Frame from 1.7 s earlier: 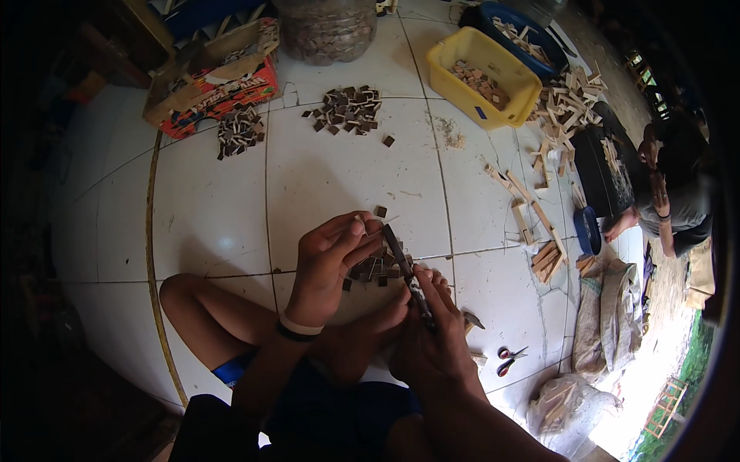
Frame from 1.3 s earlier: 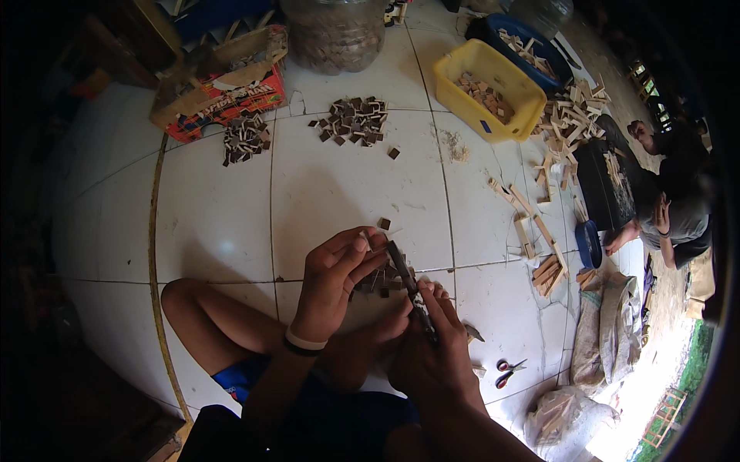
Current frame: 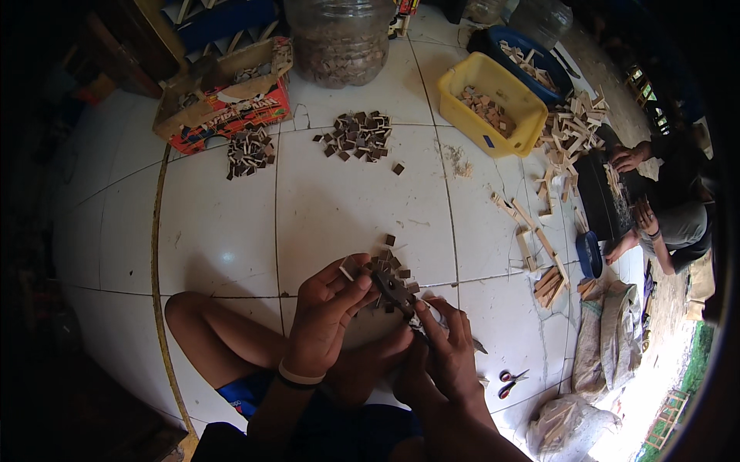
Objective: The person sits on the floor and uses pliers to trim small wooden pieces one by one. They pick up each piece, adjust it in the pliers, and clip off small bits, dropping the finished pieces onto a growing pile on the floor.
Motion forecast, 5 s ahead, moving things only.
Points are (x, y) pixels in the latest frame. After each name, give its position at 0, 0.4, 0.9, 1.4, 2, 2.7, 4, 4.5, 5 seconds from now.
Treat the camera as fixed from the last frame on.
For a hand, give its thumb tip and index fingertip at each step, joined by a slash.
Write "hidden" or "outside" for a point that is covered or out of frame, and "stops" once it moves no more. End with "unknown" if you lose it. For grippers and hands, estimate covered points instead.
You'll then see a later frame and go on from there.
metal pliers: (405, 304) (405, 306) (393, 322) (386, 313) (388, 298) (395, 293) (406, 290) (448, 286) (460, 308)
small dark wooden square with pin: (348, 273) (350, 274) (352, 264) (340, 259) (344, 252) (371, 239) (379, 262) (368, 207) (360, 173)
left hand: (365, 278)/(368, 257) (366, 282)/(366, 261) (365, 283)/(385, 266) (348, 274)/(368, 267) (353, 270)/(370, 266) (365, 244)/(374, 217) (376, 273)/(373, 246) (369, 211)/(368, 202) (358, 280)/(350, 264)
right hand: (428, 337)/(415, 303) (427, 340)/(417, 303) (407, 328)/(426, 299) (403, 365)/(391, 335) (392, 348)/(391, 312) (410, 345)/(413, 304) (394, 350)/(390, 325) (426, 315)/(431, 309) (430, 329)/(428, 314)

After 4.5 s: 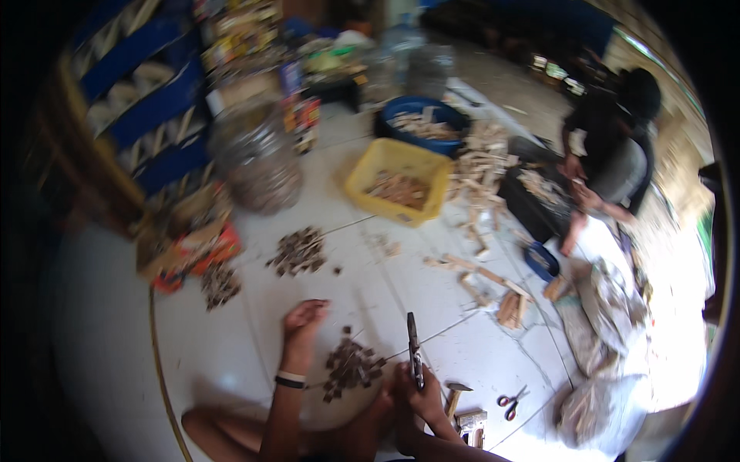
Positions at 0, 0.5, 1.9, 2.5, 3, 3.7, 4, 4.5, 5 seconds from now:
metal pliers: (414, 349) (431, 362) (417, 357) (426, 367) (398, 377) (342, 373) (350, 362) (355, 358) (362, 356)
small dark wooden square with pin: (314, 310) (305, 283) stops
small dark wooden square with pin: hidden hidden hidden hidden hidden (317, 339) (322, 334) (334, 341) (338, 340)
left hand: (323, 312)/(321, 304) (338, 368)/(327, 357) (310, 380)/(306, 375) (334, 377)/(336, 374) (353, 381)/(354, 376) (312, 342)/(316, 337) (314, 336)/(321, 332) (328, 341)/(330, 338) (334, 335)/(337, 336)
right hand: (402, 378)/(407, 372) (410, 388)/(405, 377) (398, 380)/(401, 365) (423, 404)/(420, 394) (406, 407)/(403, 389) (364, 400)/(365, 372) (366, 391)/(363, 358) (383, 395)/(369, 353) (377, 392)/(369, 354)

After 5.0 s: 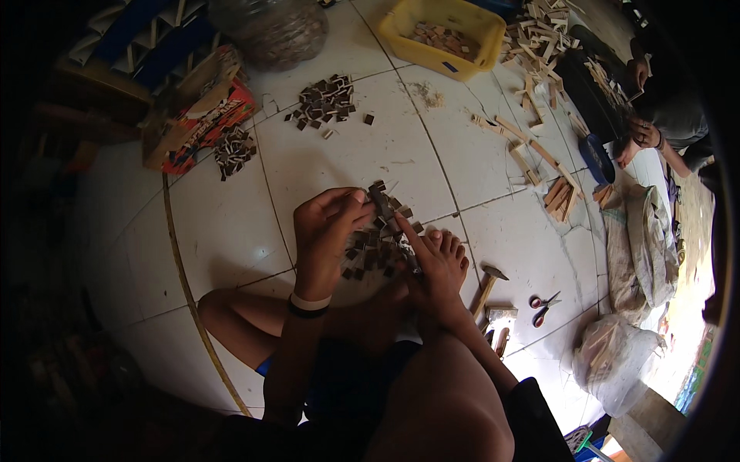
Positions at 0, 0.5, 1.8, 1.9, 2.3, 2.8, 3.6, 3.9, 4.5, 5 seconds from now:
metal pliers: (392, 219) (395, 218) (391, 228) (391, 228) (375, 229) (400, 207) (389, 232) (384, 227) (385, 235) (386, 235)
small dark wooden square with pin: (364, 198) (371, 196) (356, 197) (356, 197) (343, 197) (338, 182) (341, 201) (333, 200) (332, 210) (327, 210)
left hand: (360, 191)/(364, 193) (366, 189)/(368, 192) (364, 206)/(354, 184) (363, 206)/(355, 184) (351, 203)/(340, 181) (342, 188)/(340, 175) (340, 209)/(347, 198) (332, 209)/(340, 194) (332, 223)/(340, 207) (328, 221)/(335, 207)
right hand: (406, 266)/(401, 217) (406, 267)/(404, 217) (392, 277)/(398, 226) (392, 277)/(399, 227) (401, 270)/(396, 227) (417, 254)/(411, 204) (409, 269)/(397, 224) (403, 271)/(395, 223) (404, 271)/(395, 229) (403, 272)/(395, 229)

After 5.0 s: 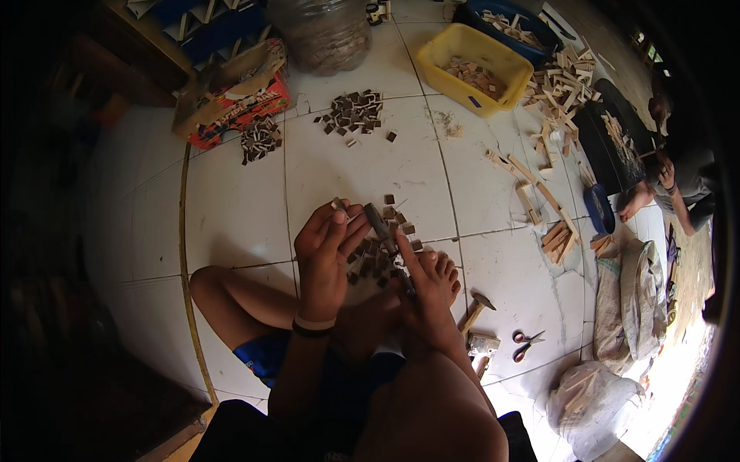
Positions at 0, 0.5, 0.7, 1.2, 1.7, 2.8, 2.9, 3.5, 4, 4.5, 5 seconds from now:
metal pliers: (387, 241) (393, 243) (392, 243) (392, 244) (383, 263) (374, 267) (374, 270) (385, 250) (381, 253) (383, 255) (390, 261)
small dark wooden square with pin: (340, 204) (341, 205) (339, 204) (339, 207) (340, 230) (332, 225) (336, 222) (358, 216) (349, 217) (349, 219) (351, 233)
left hand: (338, 213)/(347, 204) (342, 210)/(351, 206) (341, 210)/(351, 206) (340, 211)/(351, 208) (346, 241)/(368, 211) (334, 246)/(357, 228) (335, 242)/(357, 224) (361, 230)/(367, 208) (353, 232)/(362, 210) (354, 233)/(363, 211) (353, 243)/(358, 226)
right hand: (397, 281)/(397, 236) (398, 283)/(399, 235) (398, 282)/(400, 235) (401, 281)/(400, 236) (387, 297)/(387, 254) (380, 298)/(376, 256) (379, 297)/(376, 255) (402, 289)/(402, 247) (392, 291)/(392, 245) (385, 295)/(396, 253) (391, 287)/(406, 263)

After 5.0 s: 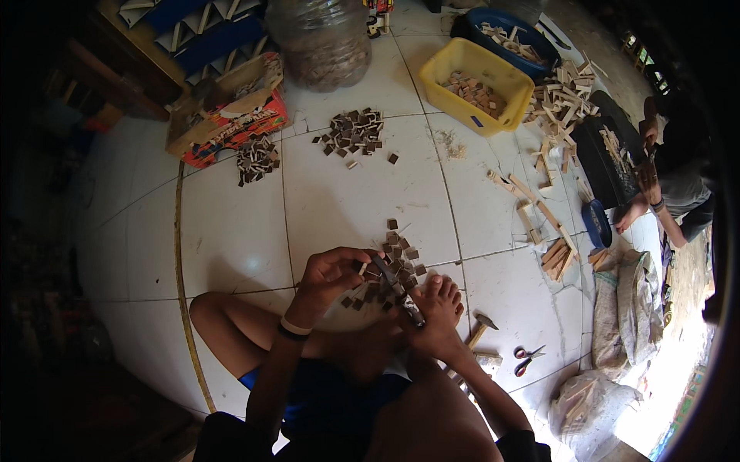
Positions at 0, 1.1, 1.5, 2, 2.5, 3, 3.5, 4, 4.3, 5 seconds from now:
metal pliers: (395, 288) (445, 270) (415, 271) (419, 272) (421, 271) (417, 272) (418, 269) (410, 278) (391, 269) (413, 265)
small dark wooden square with pin: (360, 267) (353, 164) stops
small dark wooden square with pin: hidden (377, 222) (389, 240) (395, 240) (400, 239) (396, 240) (397, 236) (390, 239) (374, 232) (362, 231)
left hand: (361, 275)/(365, 257) (376, 227)/(376, 220) (387, 241)/(387, 239) (393, 242)/(393, 239) (398, 240)/(398, 239) (393, 242)/(394, 242) (395, 235)/(398, 234) (397, 241)/(396, 222) (378, 237)/(380, 215) (362, 232)/(368, 220)
right hand: (396, 313)/(411, 289) (438, 303)/(443, 279) (418, 304)/(423, 270) (417, 309)/(425, 267) (416, 309)/(427, 266) (417, 307)/(426, 267) (414, 305)/(425, 262) (398, 317)/(410, 281) (399, 311)/(408, 279) (410, 298)/(421, 261)

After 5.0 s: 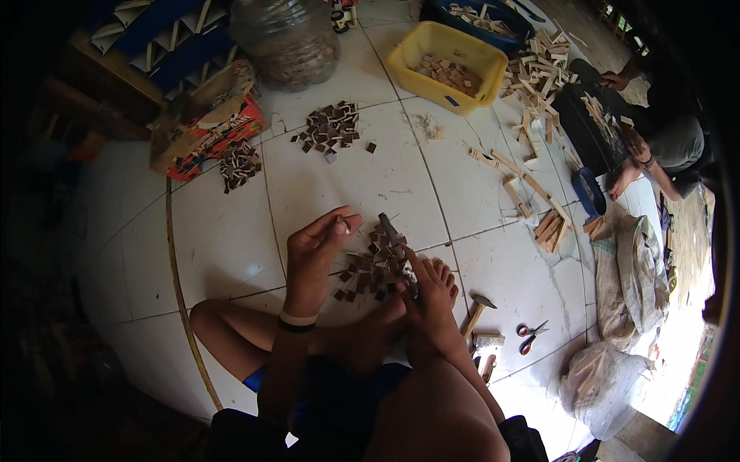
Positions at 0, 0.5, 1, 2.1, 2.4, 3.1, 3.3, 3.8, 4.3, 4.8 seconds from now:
metal pliers: (400, 251) (385, 262) (383, 262) (374, 280) (364, 306) (367, 281) (371, 274) (378, 267) (378, 269) (384, 267)
small dark wooden square with pin: (342, 222) (347, 232) (340, 230) (340, 247) (322, 288) (324, 255) (322, 244) (339, 243) (345, 245) (351, 241)
left hand: (341, 223)/(347, 211) (342, 226)/(349, 220) (337, 224)/(345, 218) (340, 259)/(349, 222) (332, 292)/(344, 277) (319, 271)/(328, 241) (314, 256)/(325, 230) (338, 257)/(337, 253) (339, 260)/(346, 232) (347, 254)/(352, 231)
right hand: (401, 284)/(408, 246) (396, 295)/(392, 257) (395, 293)/(389, 255) (380, 316)/(382, 279) (372, 340)/(365, 302) (395, 310)/(372, 265) (390, 307)/(378, 261) (391, 307)/(392, 264) (387, 309)/(389, 266) (383, 306)/(397, 271)

